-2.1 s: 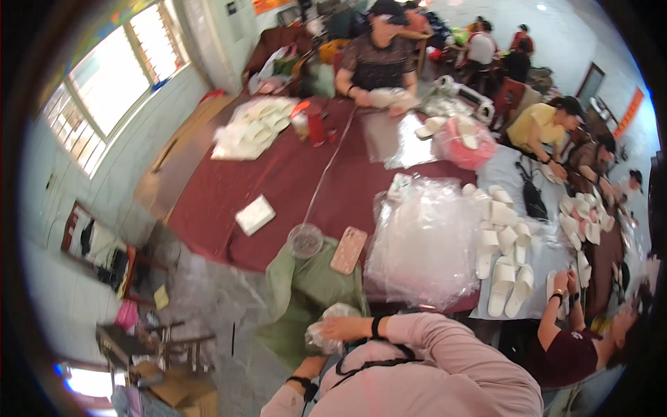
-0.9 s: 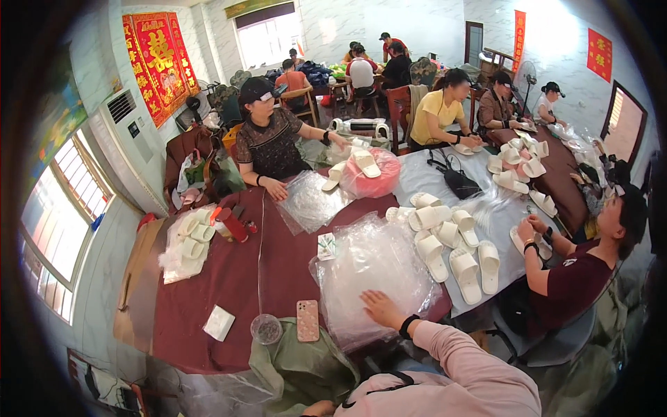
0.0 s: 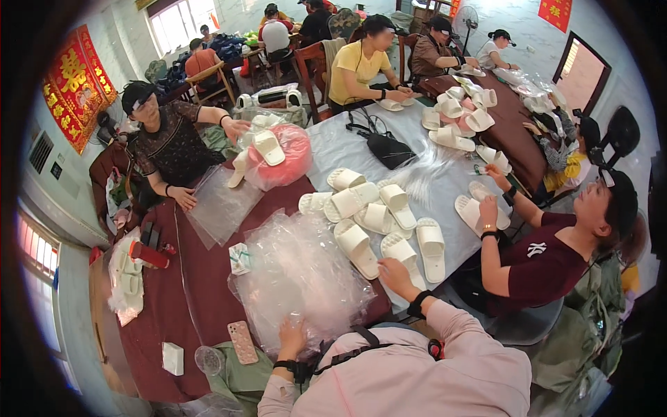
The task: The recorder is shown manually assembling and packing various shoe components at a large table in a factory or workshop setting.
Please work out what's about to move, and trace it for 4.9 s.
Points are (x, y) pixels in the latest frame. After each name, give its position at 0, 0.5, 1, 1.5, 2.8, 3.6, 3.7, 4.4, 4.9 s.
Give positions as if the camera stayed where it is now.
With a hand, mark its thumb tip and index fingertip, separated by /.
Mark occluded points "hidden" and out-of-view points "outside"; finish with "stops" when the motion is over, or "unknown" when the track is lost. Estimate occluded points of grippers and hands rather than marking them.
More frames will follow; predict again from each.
pair of white slippers: (416, 255) (414, 261) (420, 259) (420, 292) (355, 333) (353, 292) (347, 293) (320, 271) (313, 265)
left hand: (306, 331)/(304, 317) (305, 337)/(303, 320) (310, 336)/(306, 320) (317, 330)/(317, 315) (307, 303)/(308, 297) (326, 302)/(324, 278) (327, 300)/(327, 276) (301, 306)/(303, 283) (312, 324)/(326, 303)
right hand: (378, 270)/(378, 264) (411, 263)/(422, 251) (427, 263)/(427, 257) (427, 284)/(424, 281) (364, 329)/(356, 326) (350, 310)/(346, 306) (343, 314)/(337, 308) (325, 280)/(328, 271) (316, 284)/(318, 270)

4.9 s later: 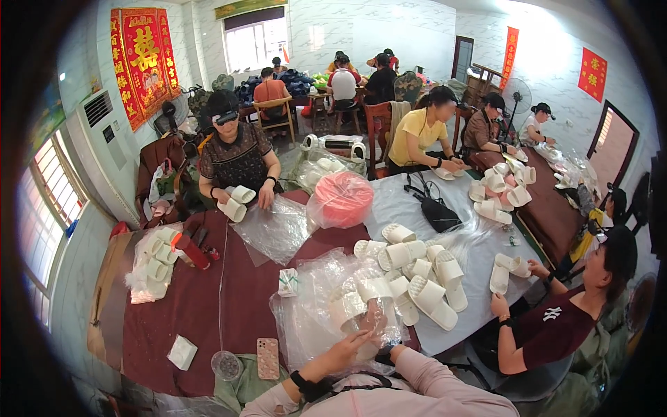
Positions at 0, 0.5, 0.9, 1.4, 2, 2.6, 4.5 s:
pair of white slippers: (362, 300) (349, 321) (357, 323) (361, 348) (355, 342) (288, 373) hidden
clear plastic bag: (349, 296) (340, 310) (349, 313) (358, 338) (360, 341) (307, 368) hidden
green woven sack: (248, 387) (248, 387) (248, 387) (248, 387) (248, 387) (264, 398) (267, 401)
left hand: (353, 350)/(374, 332) (333, 309)/(336, 303) (342, 305)/(346, 302) (357, 327)/(363, 330) (355, 350)/(358, 336) (299, 413)/(281, 404) outside
right hand: (359, 318)/(363, 306) (363, 355)/(356, 340) (379, 341)/(376, 333) (372, 336)/(365, 328) (383, 322)/(366, 315) (325, 345)/(317, 345) (317, 415)/(313, 412)

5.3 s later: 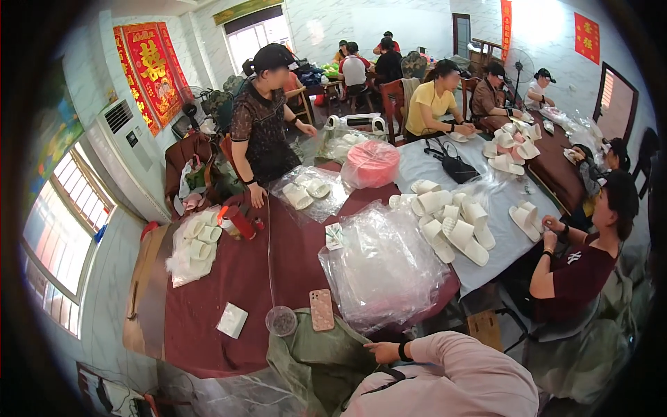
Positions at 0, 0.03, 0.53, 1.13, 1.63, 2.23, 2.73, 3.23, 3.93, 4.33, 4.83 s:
pair of white slippers: (465, 239) (465, 239) (465, 239) (465, 239) (464, 237) (460, 232) (456, 232) (423, 248) (413, 269) (412, 271) (420, 277)
green woven sack: (318, 360) (318, 359) (320, 362) (332, 341) (320, 308) stops
left hand: (307, 398)/(301, 397) (307, 398)/(300, 397) (305, 396)/(299, 396) (352, 348)/(351, 342) (383, 300)/(379, 284) (386, 310)/(379, 292) (384, 308)/(380, 292) (386, 308)/(385, 291) (378, 300)/(378, 295) (371, 304)/(374, 295) (374, 275)/(371, 276)
right hand: (384, 358)/(387, 358) (384, 359)/(386, 358) (387, 359)/(390, 358) (389, 313)/(379, 300) (453, 249)/(463, 241) (463, 230)/(471, 231) (463, 225)/(454, 226) (434, 257)/(422, 245) (417, 276)/(415, 269) (420, 274)/(414, 269) (427, 276)/(420, 275)

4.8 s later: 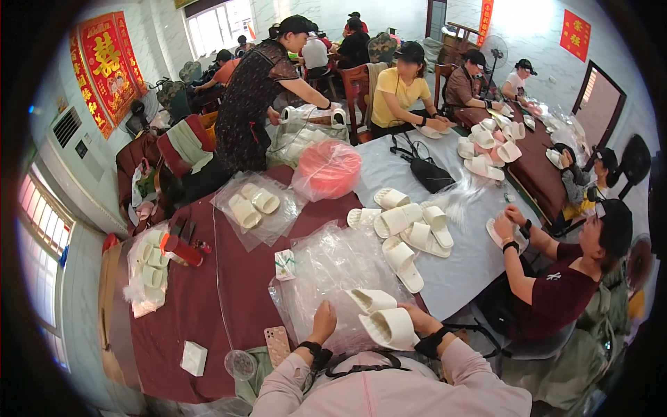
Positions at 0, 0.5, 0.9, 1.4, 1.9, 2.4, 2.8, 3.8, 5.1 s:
pair of white slippers: (384, 318) (377, 338) (378, 329) (390, 297) (384, 289) (379, 283) (366, 280) (345, 311) (366, 349)
clear plastic bag: (339, 287) (338, 280) (338, 281) (340, 278) (343, 277) (350, 272) (355, 276) (335, 304) (327, 342)
left hand: (333, 307)/(330, 307) (336, 314)/(331, 305) (328, 312)/(329, 295) (346, 304)/(346, 286) (357, 307)/(360, 287) (373, 319)/(393, 302) (376, 324)/(390, 304) (333, 292)/(341, 287) (256, 359)/(263, 353)
right hand: (391, 313)/(384, 310) (382, 331)/(374, 331) (379, 321)/(373, 321) (386, 304)/(385, 300) (372, 309)/(374, 303) (374, 297)/(379, 289) (366, 292)/(370, 285) (375, 318)/(380, 306) (353, 305)/(354, 303)

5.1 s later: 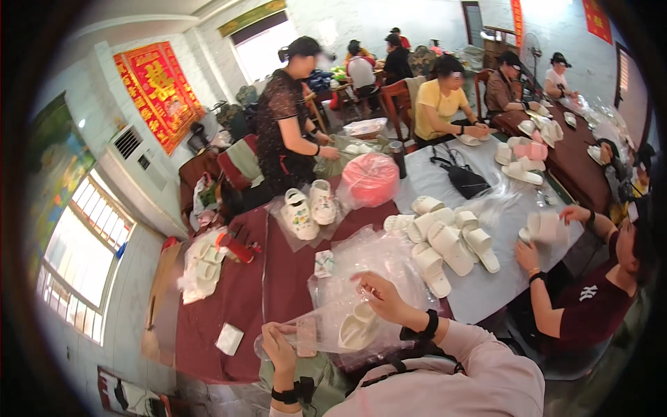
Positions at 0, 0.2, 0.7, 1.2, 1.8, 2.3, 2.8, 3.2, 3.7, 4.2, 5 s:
pair of white slippers: (360, 326) (314, 359) (320, 397) (362, 386) (313, 375) (297, 397) (291, 401) hidden hidden hidden hidden
clear plastic bag: (333, 321) (300, 354) (319, 394) (364, 382) (320, 370) (294, 389) (290, 400) hidden hidden hidden hidden
green woven sack: (318, 381) (318, 381) (318, 381) (305, 383) (301, 384) (303, 392) (293, 386) (288, 392) (304, 386) (311, 356) (311, 356)
left hand: (271, 326)/(280, 325) (256, 355)/(262, 351) (323, 393)/(327, 387) (307, 400)/(294, 394) (298, 404)/(296, 403) outside/(279, 410) (279, 411)/(278, 404) (268, 411)/(262, 401) (292, 408)/(288, 403) (354, 338)/(352, 325) (354, 280)/(346, 267)
right hand: (360, 289)/(362, 288) (337, 337)/(333, 319) (339, 386)/(332, 382) (385, 366)/(378, 361) (351, 357)/(344, 353) (305, 384)/(307, 380) (293, 399)/(291, 395) (345, 394)/(326, 387) (363, 357)/(353, 341) (370, 349)/(359, 335) (372, 297)/(365, 282)

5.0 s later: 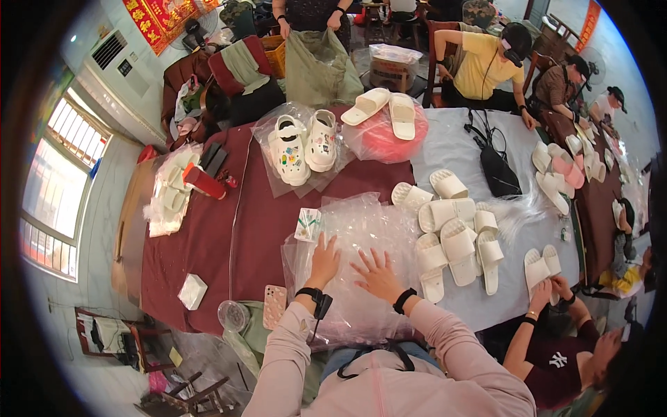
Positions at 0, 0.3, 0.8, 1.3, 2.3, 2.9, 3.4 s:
bundle of paper labels: (308, 224) (308, 224) (310, 224) (310, 213) (323, 220) stops
left hand: (339, 253)/(334, 235) (337, 248)/(330, 236) (312, 238)/(300, 223) (312, 230)/(306, 212) (322, 236)/(326, 222) (325, 270)/(312, 250) (329, 287)/(322, 266)
right hand: (357, 284)/(352, 264) (349, 277)/(345, 256) (340, 270)/(336, 242) unknown

